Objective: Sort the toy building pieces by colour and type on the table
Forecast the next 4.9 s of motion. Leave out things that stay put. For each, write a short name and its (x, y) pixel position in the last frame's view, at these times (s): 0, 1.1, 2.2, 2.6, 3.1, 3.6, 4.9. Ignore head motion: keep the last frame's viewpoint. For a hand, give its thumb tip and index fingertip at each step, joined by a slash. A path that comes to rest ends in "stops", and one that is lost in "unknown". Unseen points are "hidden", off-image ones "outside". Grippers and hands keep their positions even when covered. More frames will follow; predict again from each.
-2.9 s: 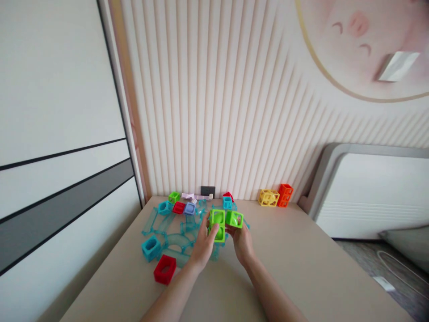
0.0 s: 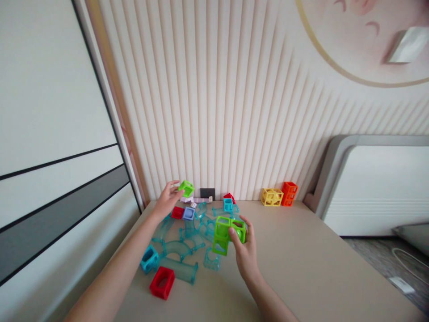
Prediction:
green double-cube block: (222, 235) (225, 227) (216, 234) (197, 223) (198, 224) (202, 221) (201, 232)
green cube block: (238, 231) (239, 228) (229, 229) (207, 212) (208, 211) (213, 210) (211, 222)
green cube block: (186, 189) (225, 260) (215, 272) (204, 251) (207, 248) (218, 244) (216, 237)
left hand: (183, 190)/(180, 184) (216, 248)/(232, 246) (223, 246)/(228, 241) (206, 230)/(208, 222) (208, 231)/(209, 221) (219, 240)/(214, 225) (206, 228)/(189, 212)
right hand: (232, 228)/(239, 218) (235, 225)/(240, 217) (232, 229)/(232, 213) (211, 262)/(211, 235) (211, 258)/(211, 252) (224, 246)/(223, 248) (221, 239)/(221, 233)

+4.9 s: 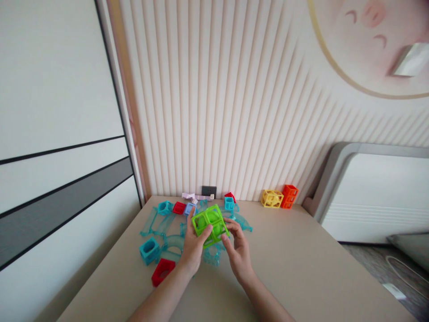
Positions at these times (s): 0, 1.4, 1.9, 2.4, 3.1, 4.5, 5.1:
green double-cube block: (204, 227) (208, 232) (208, 232) (213, 237) (213, 230) (210, 230) (222, 228)
green cube block: (214, 217) (223, 224) (223, 225) (222, 223) (228, 223) (226, 220) (234, 223)
green cube block: (220, 232) (224, 239) (224, 239) (229, 238) (226, 241) (225, 238) (231, 242)
left hand: (210, 223)/(192, 207) (221, 239)/(202, 208) (220, 239)/(202, 209) (213, 227)/(205, 211) (212, 223)/(215, 223) (200, 229)/(206, 218) (221, 245)/(222, 237)
right hand: (224, 234)/(224, 229) (225, 236)/(227, 218) (225, 237)/(227, 219) (228, 230)/(233, 215) (230, 227)/(233, 210) (232, 232)/(229, 219) (242, 221)/(226, 218)

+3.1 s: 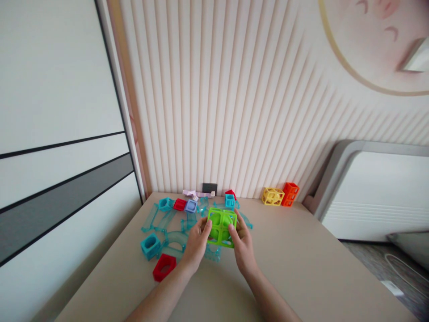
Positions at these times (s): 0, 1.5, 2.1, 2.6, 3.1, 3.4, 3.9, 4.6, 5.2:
green double-cube block: (214, 226) (211, 226) (223, 225) (218, 237) (218, 236) (219, 233) (221, 225) (214, 225) (211, 226)
green cube block: (229, 220) (227, 217) (236, 220) (233, 226) (233, 225) (235, 226) (238, 224) (230, 219) (227, 220)
green cube block: (227, 238) (226, 234) (232, 238) (234, 246) (235, 245) (235, 246) (233, 241) (228, 236) (225, 238)
left hand: (213, 220)/(216, 219) (201, 225)/(207, 215) (222, 242)/(223, 234) (232, 258)/(217, 218) (230, 255)/(215, 214) (224, 244)/(208, 209) (226, 233)/(227, 226) (224, 234)/(215, 218) (215, 225)/(212, 219)
right hand: (231, 224)/(234, 207) (233, 229)/(230, 216) (243, 218)/(227, 215) (242, 219)/(220, 214) (241, 221)/(218, 217) (244, 222)/(224, 212) (245, 222)/(232, 209) (235, 223)/(229, 216) (225, 227)/(222, 218)

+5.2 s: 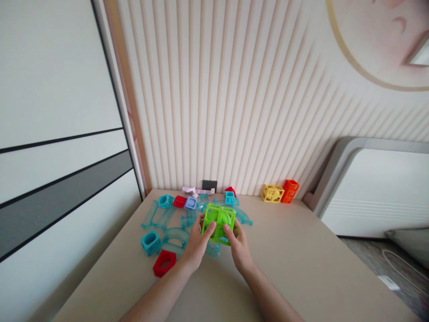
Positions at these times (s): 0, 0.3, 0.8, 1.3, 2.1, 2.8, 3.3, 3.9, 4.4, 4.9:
green double-cube block: (211, 223) (211, 223) (212, 225) (215, 225) (216, 223) (277, 204) stops
green cube block: (227, 216) (227, 216) (228, 219) (230, 218) (229, 213) (288, 201) stops
green cube block: (225, 234) (224, 234) (225, 237) (228, 235) (265, 217) (287, 208) stops
left hand: (215, 221)/(212, 215) (214, 219)/(213, 217) (216, 220)/(216, 220) (224, 231)/(220, 219) unknown
right hand: (225, 224)/(222, 215) (225, 226)/(223, 215) (224, 226)/(223, 217) (234, 222)/(228, 214) (214, 236)/(237, 210) (272, 204)/(298, 200) (273, 204)/(297, 200) (263, 212)/(267, 200) (251, 219)/(247, 213) (230, 201)/(228, 193)

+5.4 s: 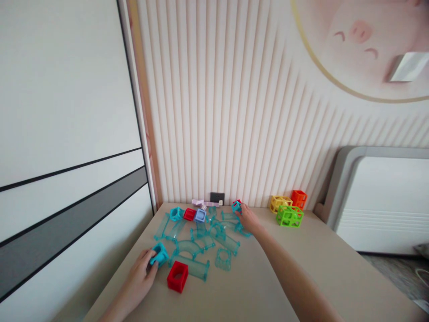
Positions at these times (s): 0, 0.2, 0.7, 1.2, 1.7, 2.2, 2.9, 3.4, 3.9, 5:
turquoise cube block: (159, 256) (156, 252) (200, 221) (229, 228) (235, 243) (241, 249) (231, 244) (236, 251) (233, 244) (234, 244)
turquoise cube block: (237, 207) (238, 206) (240, 205) (253, 214) (252, 229) (245, 234) (233, 227) (238, 231) (233, 227) (235, 226)
left hand: (159, 259)/(160, 257) (158, 255)/(156, 251) (198, 222)/(199, 217) (227, 228)/(222, 218) (234, 238)/(229, 225) (242, 247)/(235, 229) (225, 230)/(234, 232) (229, 234)/(240, 242) (227, 233)/(231, 231) (178, 219)/(179, 210)
right hand: (237, 211)/(237, 209) (238, 209)/(238, 208) (240, 206)/(240, 207) (253, 214)/(249, 217) (256, 224)/(254, 226) (248, 231)/(247, 232) (241, 235)/(239, 219) (241, 238)/(234, 237) (240, 235)/(231, 231) (238, 236)/(233, 231)

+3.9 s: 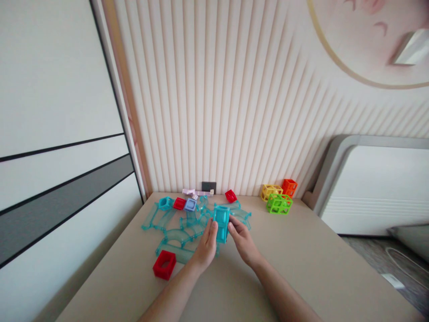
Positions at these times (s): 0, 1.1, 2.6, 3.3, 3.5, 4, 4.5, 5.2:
turquoise cube block: (221, 233) (222, 233) (220, 233) (224, 229) (228, 228) (233, 233) (221, 233) (219, 246)
turquoise cube block: (222, 216) (223, 215) (222, 217) (224, 214) (227, 214) (223, 224) (216, 223) (220, 232)
turquoise cube block: (166, 204) (166, 203) (166, 191) (193, 195) (204, 206) (210, 214) (209, 210) (221, 215)
left hand: (215, 222)/(220, 219) (167, 209)/(168, 200) (173, 192)/(163, 188) (195, 200)/(188, 185) (205, 212)/(198, 198) (208, 218)/(205, 199) (214, 220)/(215, 216) (217, 223)/(218, 214)
right hand: (228, 224)/(220, 220) (226, 225)/(221, 220) (224, 228)/(220, 221) (226, 224)/(226, 215) (230, 221)/(229, 213) (229, 224)/(223, 218) (222, 231)/(222, 217) (225, 225)/(219, 219)

